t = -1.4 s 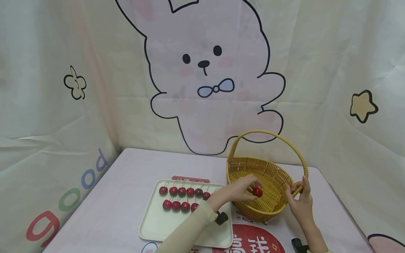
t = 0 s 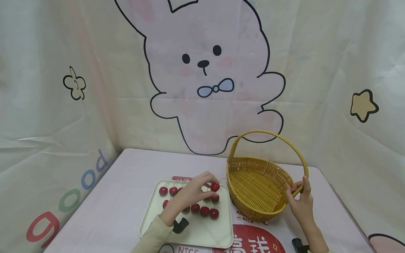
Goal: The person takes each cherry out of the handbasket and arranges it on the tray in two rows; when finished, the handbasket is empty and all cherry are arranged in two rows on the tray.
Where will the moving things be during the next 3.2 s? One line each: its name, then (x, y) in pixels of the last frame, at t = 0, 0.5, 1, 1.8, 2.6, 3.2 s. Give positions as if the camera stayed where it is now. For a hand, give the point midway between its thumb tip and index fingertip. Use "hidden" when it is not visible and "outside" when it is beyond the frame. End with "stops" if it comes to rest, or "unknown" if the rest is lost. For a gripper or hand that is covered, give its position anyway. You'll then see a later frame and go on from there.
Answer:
red cherry: (215, 187) (195, 190) (175, 193) (159, 205) stops
left hand: (221, 191) (201, 194) (180, 198) (163, 208) (164, 207) (158, 195)

